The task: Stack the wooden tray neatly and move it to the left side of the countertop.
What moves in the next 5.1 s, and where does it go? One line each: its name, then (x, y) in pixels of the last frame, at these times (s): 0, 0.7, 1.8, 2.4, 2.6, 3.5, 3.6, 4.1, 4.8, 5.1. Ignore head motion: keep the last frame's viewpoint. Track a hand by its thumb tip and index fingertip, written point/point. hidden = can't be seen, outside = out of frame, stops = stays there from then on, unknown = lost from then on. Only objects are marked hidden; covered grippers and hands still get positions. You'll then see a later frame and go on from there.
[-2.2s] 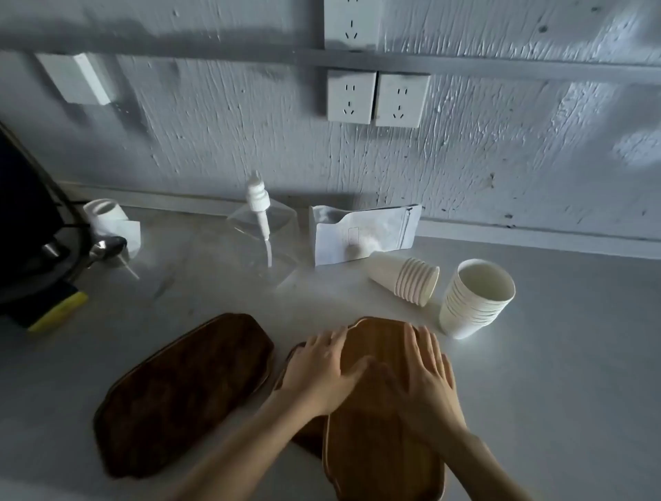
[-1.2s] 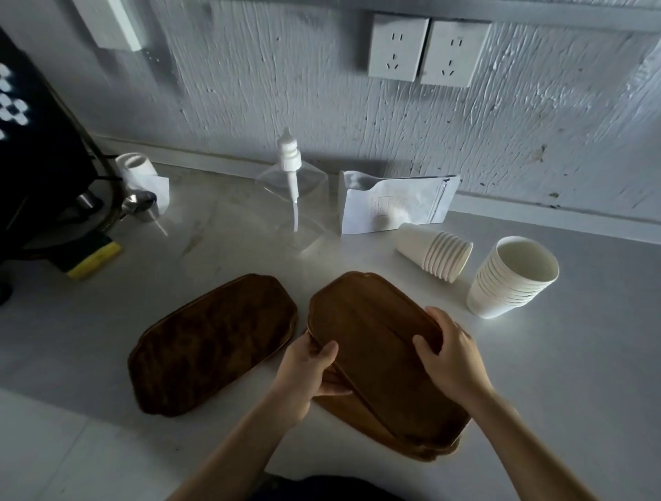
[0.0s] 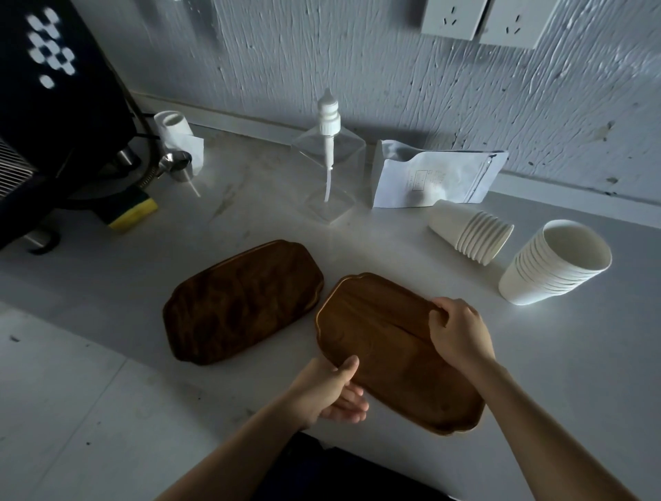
light brown wooden tray: (398, 351) (383, 324) (237, 294) (238, 296) (238, 295) (229, 271) (226, 264) (209, 240) (197, 225) (203, 224)
left hand: (357, 359)/(358, 396) (348, 349)/(346, 368) (252, 336)/(264, 348) (255, 335)/(267, 344) (254, 332)/(270, 342) (216, 311)/(221, 311) (200, 299)/(205, 297) (154, 234)/(161, 244) (154, 207)/(165, 216) (162, 204)/(170, 214)
right hand: (433, 310)/(430, 299) (411, 279)/(412, 274) (238, 247)/(238, 247) (235, 250)/(235, 253) (235, 249)/(233, 252) (263, 231)/(263, 226) (267, 233)/(269, 228) (252, 252)/(259, 249) (227, 244)/(236, 244) (229, 241)/(241, 242)

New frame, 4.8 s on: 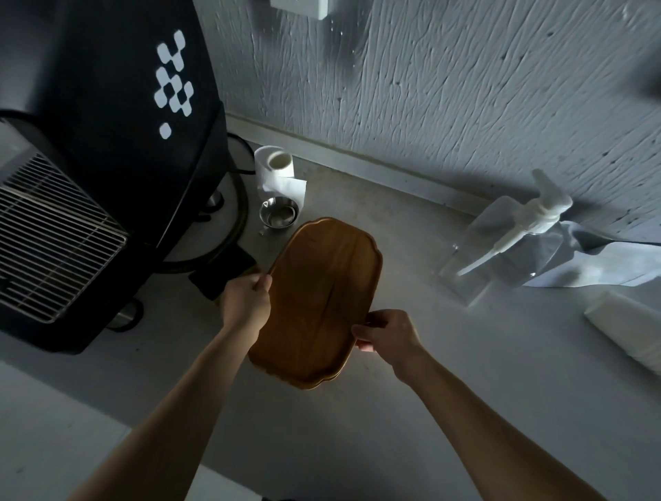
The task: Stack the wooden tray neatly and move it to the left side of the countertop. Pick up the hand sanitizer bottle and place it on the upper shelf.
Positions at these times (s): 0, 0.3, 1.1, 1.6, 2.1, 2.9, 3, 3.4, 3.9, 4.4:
clear pump bottle: (501, 246) (501, 246) (501, 246) (501, 246) (501, 246) (534, 244) (556, 246) outside hidden hidden
left hand: (263, 277)/(274, 286) (274, 274)/(281, 286) (410, 322)/(387, 277) (461, 341)/(426, 282) (491, 292)/(444, 231) (529, 293)/(485, 224) (546, 299)/(505, 224) outside unknown
right hand: (356, 331)/(361, 327) (364, 332)/(371, 328) (408, 329)/(449, 284) (458, 344)/(510, 304) (482, 302)/(546, 271) (513, 291)/(594, 248) (529, 296)/(624, 249) outside unknown

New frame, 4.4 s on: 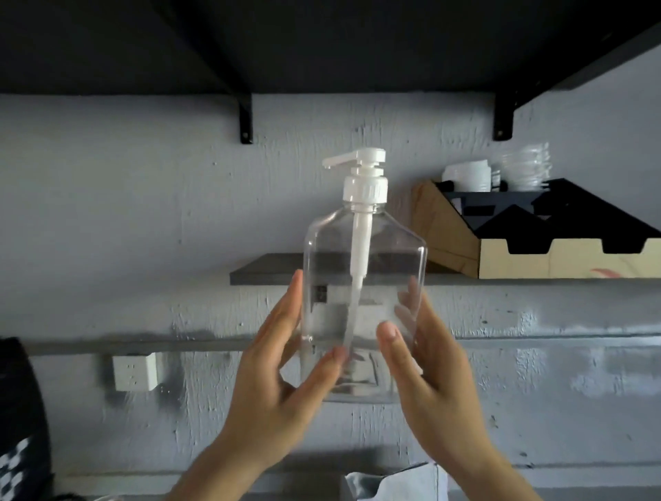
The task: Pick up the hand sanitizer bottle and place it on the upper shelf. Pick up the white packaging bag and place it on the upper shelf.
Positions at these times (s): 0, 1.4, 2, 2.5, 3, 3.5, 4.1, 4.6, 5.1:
clear pump bottle: (360, 300) (279, 208) stops
white packaging bag: (401, 486) (401, 486) (401, 486) (401, 486) (401, 486) (401, 486) (397, 495) (384, 472) (372, 420)
left hand: (344, 351)/(305, 272) (269, 235)/(241, 195) (325, 320)/(312, 261) (359, 469)/(346, 405) outside/(356, 438) (396, 493)/(371, 450) (374, 500)/(362, 495) (362, 466)/(349, 467) (342, 442)/(319, 461)
right hand: (381, 326)/(395, 275) (286, 239)/(299, 208) (326, 303)/(344, 240) (376, 457)/(387, 396) (394, 500)/(403, 441) (392, 492)/(402, 441) (405, 478)/(406, 480) (387, 439)/(399, 434) (405, 398)/(417, 373)

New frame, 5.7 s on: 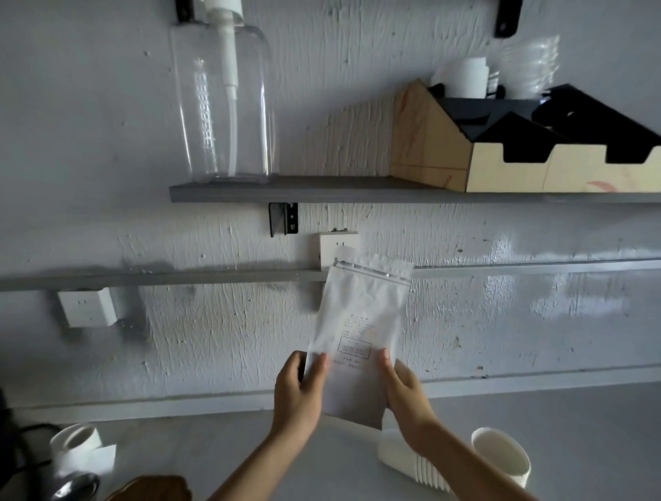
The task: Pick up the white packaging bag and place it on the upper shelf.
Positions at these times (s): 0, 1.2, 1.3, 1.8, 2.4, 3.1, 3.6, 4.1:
white packaging bag: (358, 339) (348, 289) (348, 267) (355, 130) (363, 66) (358, 95) (360, 91) (363, 159)
left hand: (322, 356)/(309, 382) (347, 326)/(339, 328) (346, 309)/(340, 307) (352, 173)/(343, 177) (346, 109)/(331, 109) (333, 132)/(325, 119) (343, 120)/(306, 69) (355, 143)/(337, 78)
right hand: (378, 353)/(367, 375) (391, 303)/(394, 335) (395, 284)/(393, 315) (408, 147)/(413, 186) (396, 90)/(386, 112) (403, 119)/(388, 124) (387, 112)/(409, 92) (369, 143)/(397, 70)

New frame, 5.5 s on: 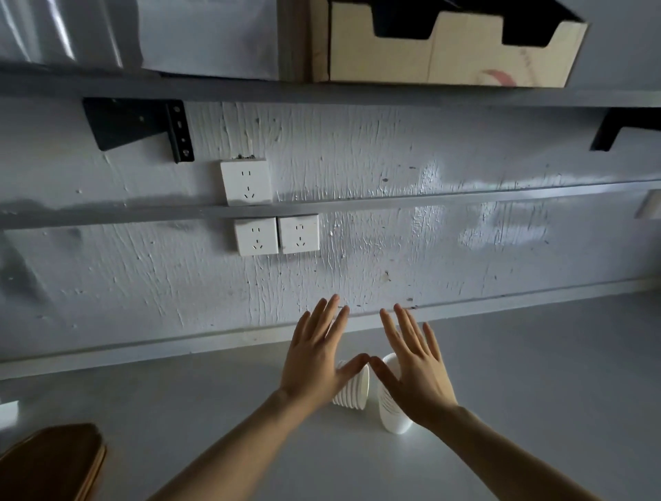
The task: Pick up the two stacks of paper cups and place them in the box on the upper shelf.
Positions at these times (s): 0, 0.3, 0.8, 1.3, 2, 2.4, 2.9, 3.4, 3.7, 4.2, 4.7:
stack of white paper cups: (349, 387) (349, 387) (341, 382) (343, 382) (353, 330) (356, 274) (386, 178) outside outside outside outside
stack of white paper cups: (393, 401) (393, 401) (400, 388) (404, 388) (404, 334) (411, 282) (459, 198) outside outside outside outside
left hand: (368, 353)/(345, 308) (371, 380)/(353, 325) (365, 416)/(357, 365) (369, 406)/(358, 366) (360, 317)/(350, 302) (367, 236)/(347, 228) (395, 103)/(373, 112) outside outside outside outside
right hand: (369, 355)/(387, 307) (385, 392)/(411, 327) (385, 405)/(399, 350) (385, 403)/(410, 355) (399, 329)/(409, 302) (414, 256)/(418, 224) (484, 135)/(459, 127) outside outside outside outside

